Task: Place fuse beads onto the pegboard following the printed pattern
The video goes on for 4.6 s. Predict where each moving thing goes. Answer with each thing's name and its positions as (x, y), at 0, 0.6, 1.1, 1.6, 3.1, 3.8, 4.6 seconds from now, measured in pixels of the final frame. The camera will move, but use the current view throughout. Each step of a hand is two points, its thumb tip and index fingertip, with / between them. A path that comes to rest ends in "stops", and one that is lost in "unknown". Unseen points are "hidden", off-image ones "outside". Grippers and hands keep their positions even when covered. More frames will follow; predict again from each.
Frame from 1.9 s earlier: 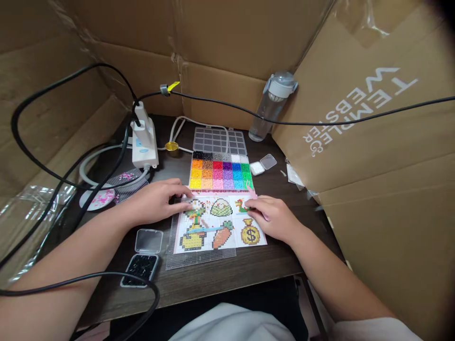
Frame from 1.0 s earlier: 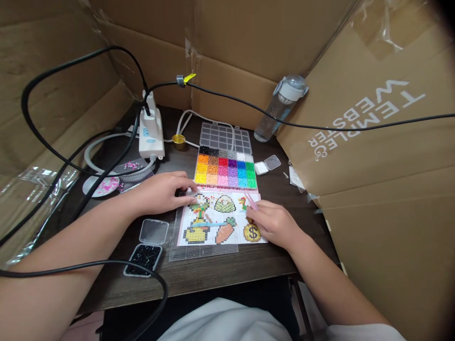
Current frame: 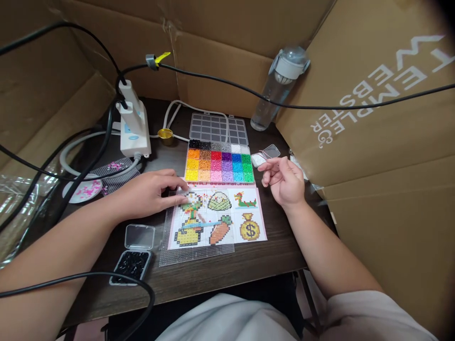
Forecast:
pink tweezers: (271, 165) (273, 161) (282, 159) (273, 167) (287, 164) (282, 174) (272, 183)
right hand: (281, 157)/(268, 162) (283, 156)/(267, 160) (289, 152)/(277, 158) (285, 163)/(263, 169) (280, 157)/(283, 161) (270, 170)/(268, 167) (257, 184)/(253, 183)

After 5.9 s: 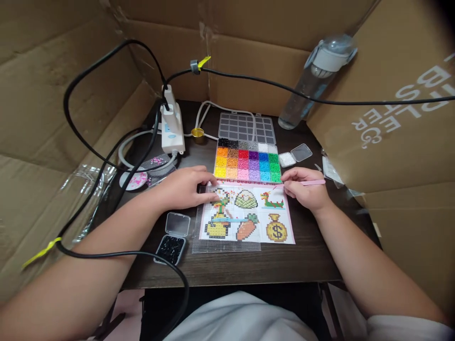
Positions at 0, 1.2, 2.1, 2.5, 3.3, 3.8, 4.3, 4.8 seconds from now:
pink tweezers: (301, 184) (257, 192) (271, 170) (260, 177) (263, 180) (247, 193) (248, 185) (248, 184)
left hand: (218, 198)/(216, 188) (217, 193)/(216, 187) (218, 192)/(215, 187) (217, 192)/(215, 187) (216, 192)/(215, 188) (216, 192)/(215, 188) (216, 189)/(215, 188) (215, 186)/(215, 187)
right hand: (285, 184)/(280, 181) (243, 199)/(237, 194) (266, 170)/(267, 168) (254, 178)/(256, 178) (252, 181)/(254, 181) (231, 200)/(233, 197) (238, 190)/(240, 189) (234, 187)/(237, 186)

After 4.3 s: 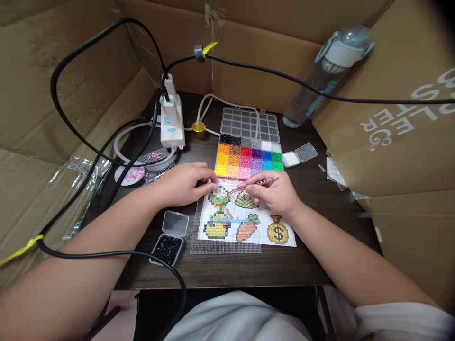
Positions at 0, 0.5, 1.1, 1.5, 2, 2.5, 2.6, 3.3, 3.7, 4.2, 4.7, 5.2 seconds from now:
pink tweezers: (252, 185) (251, 184) (263, 178) (269, 172) (263, 178) (262, 177) (262, 178) (288, 159) (281, 163) (249, 187) stops
right hand: (241, 189)/(242, 188) (237, 186)/(239, 185) (253, 178)/(255, 178) (257, 171)/(258, 174) (250, 177)/(251, 179) (250, 179)/(250, 180) (249, 179)/(250, 180) (280, 153)/(281, 157) (269, 161)/(270, 165) (231, 192)/(235, 191) stops

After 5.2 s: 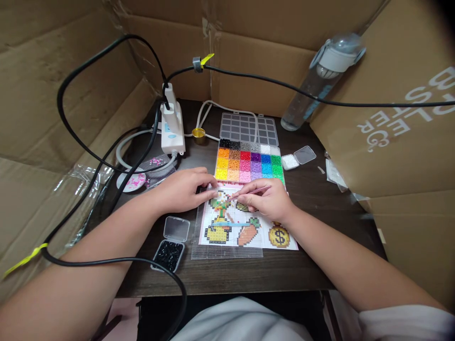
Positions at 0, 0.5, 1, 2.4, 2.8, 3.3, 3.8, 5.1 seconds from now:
pink tweezers: (248, 191) (285, 165) (281, 167) (277, 169) (276, 170) (275, 170) stops
right hand: (233, 200)/(235, 197) (275, 162)/(277, 165) (271, 162)/(273, 166) (265, 168)/(268, 171) (266, 167)/(269, 169) (265, 169)/(268, 170) (263, 170)/(264, 172) (262, 170)/(263, 172)

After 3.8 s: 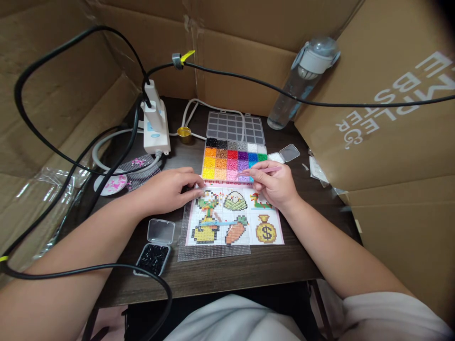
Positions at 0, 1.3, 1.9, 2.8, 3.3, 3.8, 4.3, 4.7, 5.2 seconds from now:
pink tweezers: (257, 170) (257, 170) (240, 185) (234, 191) (233, 191) (236, 188) (264, 167) stops
right hand: (248, 170)/(249, 171) (247, 169)/(249, 172) (228, 190)/(230, 189) (219, 199)/(222, 198) (218, 202)/(220, 200) (223, 195)/(225, 194) (254, 164)/(257, 166) stops

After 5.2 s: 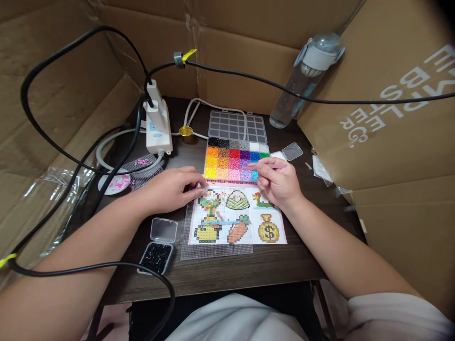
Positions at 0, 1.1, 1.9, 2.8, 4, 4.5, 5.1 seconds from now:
pink tweezers: (266, 166) (264, 167) (264, 167) (264, 169) (252, 179) (236, 192) (235, 192)
right hand: (255, 163)/(259, 165) (253, 164)/(258, 166) (253, 165)/(257, 166) (253, 166)/(256, 167) (240, 181)/(242, 179) (221, 199)/(224, 198) (220, 200)/(221, 199)

